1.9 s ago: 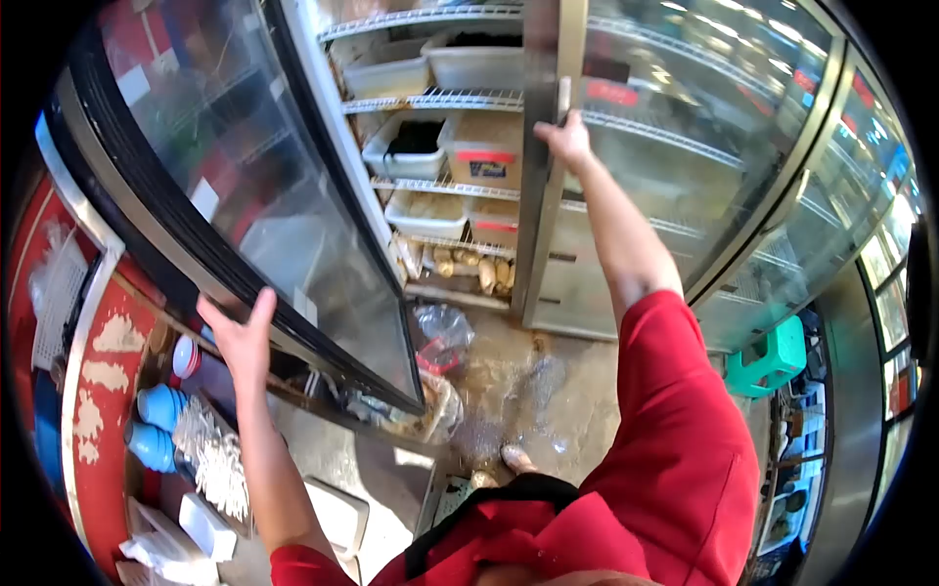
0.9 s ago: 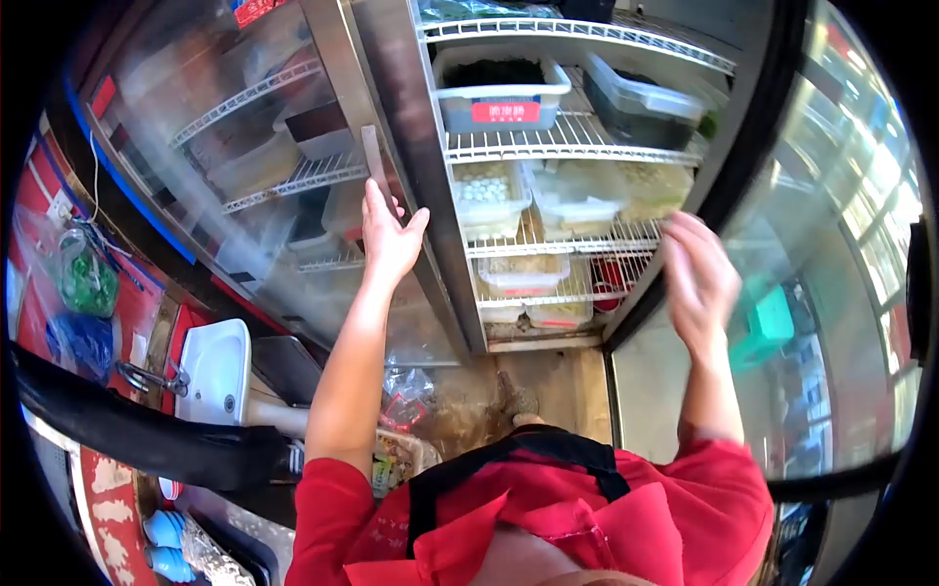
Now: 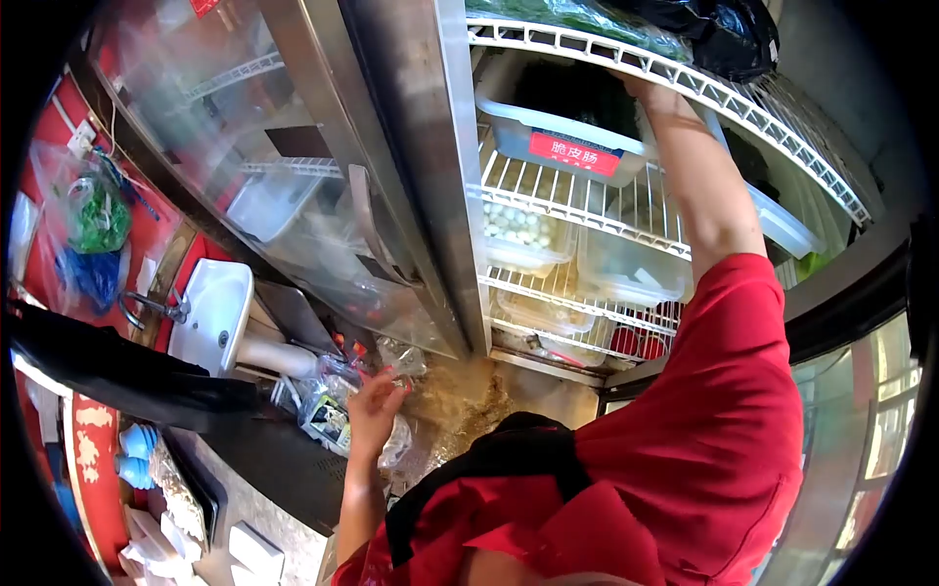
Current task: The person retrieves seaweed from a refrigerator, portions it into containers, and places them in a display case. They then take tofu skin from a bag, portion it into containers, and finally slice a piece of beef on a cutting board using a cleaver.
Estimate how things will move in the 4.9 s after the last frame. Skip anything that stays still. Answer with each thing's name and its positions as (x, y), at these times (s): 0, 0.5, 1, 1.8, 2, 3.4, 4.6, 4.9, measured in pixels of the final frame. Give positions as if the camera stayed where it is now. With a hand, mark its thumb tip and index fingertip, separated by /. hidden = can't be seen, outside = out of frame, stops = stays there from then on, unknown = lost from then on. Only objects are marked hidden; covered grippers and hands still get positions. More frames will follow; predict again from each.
bunch of green seaweed: (572, 95) (601, 104) (470, 284) (217, 560) (217, 553) (254, 553) (273, 531) (268, 542)
white square dish: (257, 552) (257, 552) (257, 552) (257, 552) (257, 552) (259, 551) (274, 533) (269, 543)
left hand: (399, 392)/(391, 376) (513, 233)/(523, 228) (370, 219)/(420, 213) (223, 580)/(223, 579) (238, 577)/(237, 576) (262, 581)/(245, 567) outside/(233, 582) outside
right hand: (614, 22)/(624, 9) (638, 82)/(624, 71) (484, 303)/(474, 259) (198, 570)/(187, 562) (192, 570)/(179, 561) (257, 546)/(241, 525) (270, 535)/(275, 525) (264, 545)/(269, 539)

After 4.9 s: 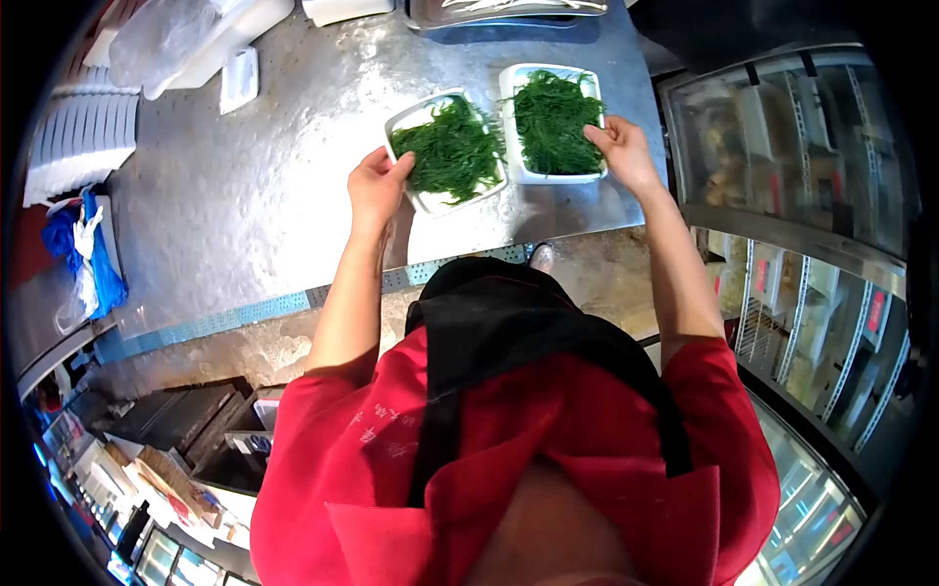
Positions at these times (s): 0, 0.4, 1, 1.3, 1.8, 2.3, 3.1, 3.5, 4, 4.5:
glass refrigerator door: (814, 505) (814, 505) (814, 505) (814, 505) (781, 501) (796, 388) stops
bunch of green seaweed: (556, 125) (474, 146) (645, 217) (674, 256) (689, 293) (684, 305) (573, 583) outside outside outside
white square dish: (555, 126) (474, 149) (648, 218) (681, 262) (694, 295) (687, 307) (573, 583) outside outside outside
white square dish: (446, 152) (461, 182) (640, 248) hidden hidden hidden (578, 578) outside outside outside
left hand: (408, 158)/(396, 149) (418, 145)/(435, 138) (624, 222)/(627, 173) (677, 249)/(677, 235) (696, 276)/(700, 270) (702, 284)/(704, 291) (590, 574)/(581, 572) outside outside (523, 566)/(529, 558)
right hand: (584, 130)/(586, 131) (508, 144)/(515, 140) (682, 282)/(683, 269) (603, 439)/(591, 436) (671, 487)/(667, 472) (676, 396)/(666, 395) (571, 585)/outside outside outside outside

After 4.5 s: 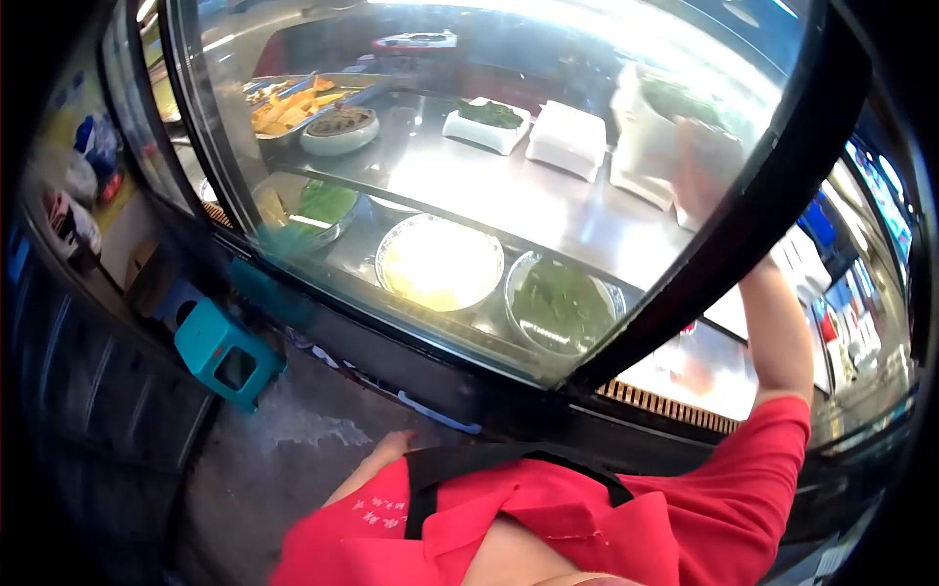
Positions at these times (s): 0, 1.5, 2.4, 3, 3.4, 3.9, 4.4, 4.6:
white square dish: (672, 114) (430, 84) hidden hidden hidden hidden hidden hidden
left hand: (424, 450)/(415, 436) (464, 508)/(447, 503) (430, 445)/(426, 423) (345, 446)/(360, 428) (301, 478)/(305, 469) (260, 503)/(258, 502) (246, 535)/(250, 530) (248, 534)/(252, 529)
right hand: (682, 155)/(678, 121) (398, 103)/(382, 89) (657, 152)/(647, 142) (736, 445)/(742, 428) (469, 540)/(473, 532) outside outside outside

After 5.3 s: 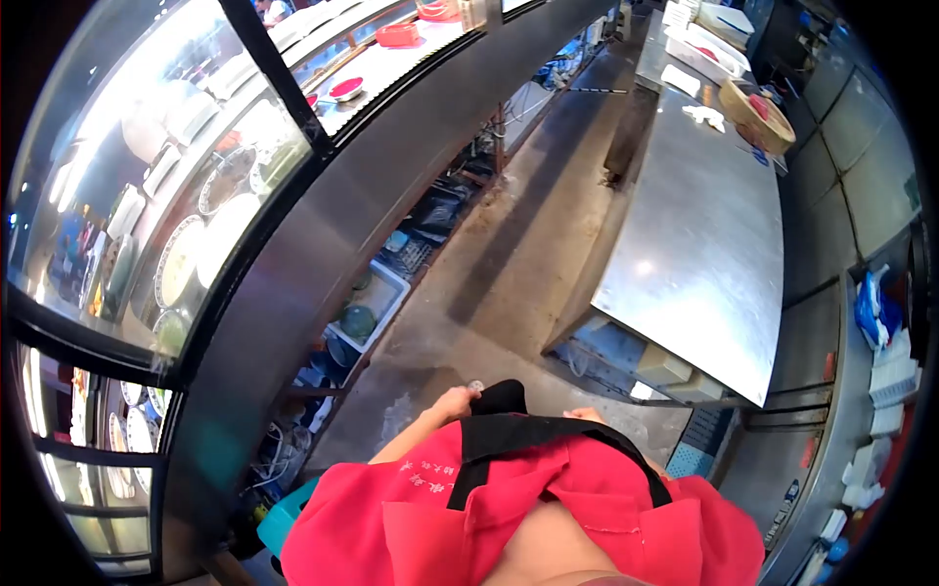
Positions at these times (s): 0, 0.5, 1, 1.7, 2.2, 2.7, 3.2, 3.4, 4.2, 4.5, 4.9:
small bowl with red contents: (346, 89) (346, 89) (346, 89) (354, 88) (359, 87) (355, 68) (355, 68) (355, 68) (355, 68) (355, 68) hidden
small bowl with red contents: (308, 103) (308, 103) (308, 103) hidden hidden (299, 124) (311, 119) (311, 104) (346, 83) (346, 83) hidden
left hand: (468, 408)/(478, 396) (437, 140)/(437, 124) (348, 91)/(348, 101) (338, 95)/(342, 93) (340, 81)/(350, 81) (293, 121)/(300, 122) (305, 116)/(311, 111) (312, 105)/(319, 100) (495, 52)/(503, 56) (630, 213)/(644, 201) (704, 358)/(714, 329)
right hand: (562, 415)/(564, 422) (516, 303)/(515, 309) (530, 220)/(529, 224) (517, 236)/(516, 241) (506, 231)/(510, 236) (513, 234)/(512, 240) (510, 222)/(508, 226) (507, 245)/(504, 247) (509, 378)/(506, 380) (524, 486)/(521, 482) (615, 528)/(605, 527)

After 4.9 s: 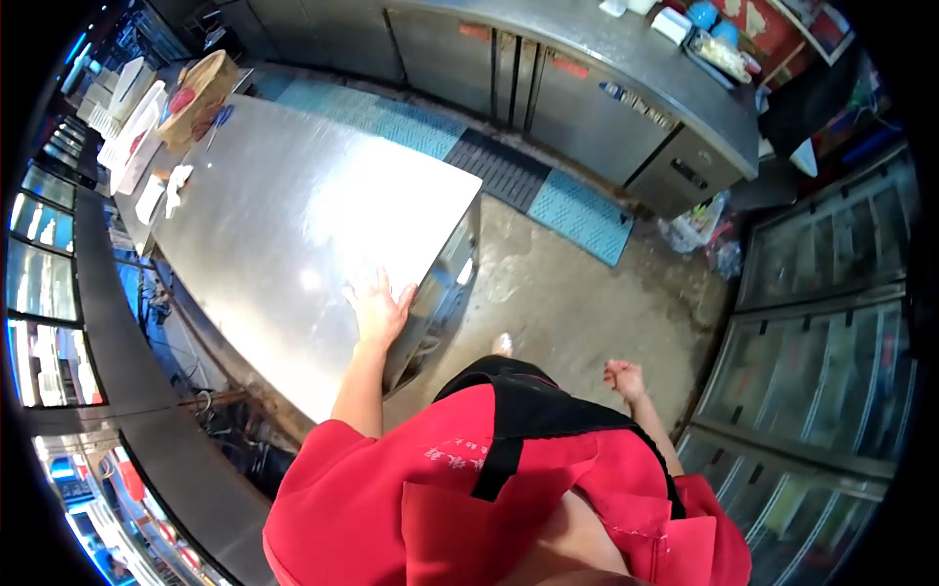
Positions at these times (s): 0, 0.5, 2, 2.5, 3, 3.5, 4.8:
left hand: (409, 285)/(377, 263) (472, 130)/(451, 122) (209, 69)/(200, 74) (188, 89)/(169, 104) (188, 75)/(183, 89) (304, 40)/(305, 42) (302, 5)/(304, 11)
right hand: (607, 362)/(605, 369) (632, 303)/(634, 313) (348, 35)/(347, 37) (237, 45)/(237, 47) (177, 69)/(172, 70) (217, 37)/(217, 37) (260, 15)/(265, 17)

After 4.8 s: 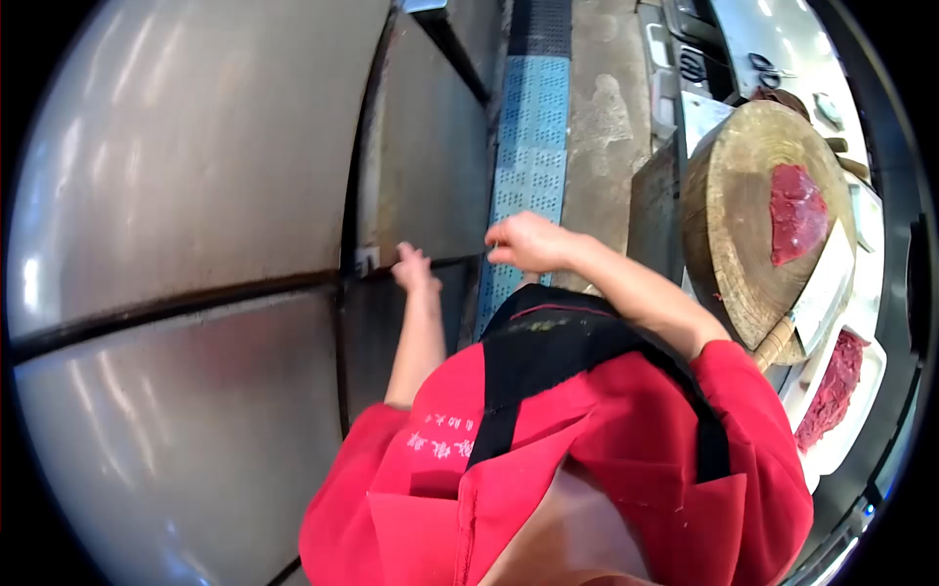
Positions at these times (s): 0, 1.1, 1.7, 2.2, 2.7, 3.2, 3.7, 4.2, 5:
shallow white dish: (866, 217) (866, 217) (866, 217) (869, 230) (857, 453) (696, 428) hidden hidden hidden
left hand: (399, 240)/(409, 248) (542, 364)/(545, 347) (900, 293)/(904, 284) (855, 236)/(860, 218) (842, 463)/(846, 450) (678, 448)/(691, 431) (626, 562)/(635, 549) outside outside
right hand: (495, 258)/(494, 244) (584, 484)/(590, 478) (601, 501)/(596, 500) (588, 488)/(582, 486) (540, 491)/(536, 487) (489, 519)/(488, 517) (487, 581)/(485, 579) outside outside

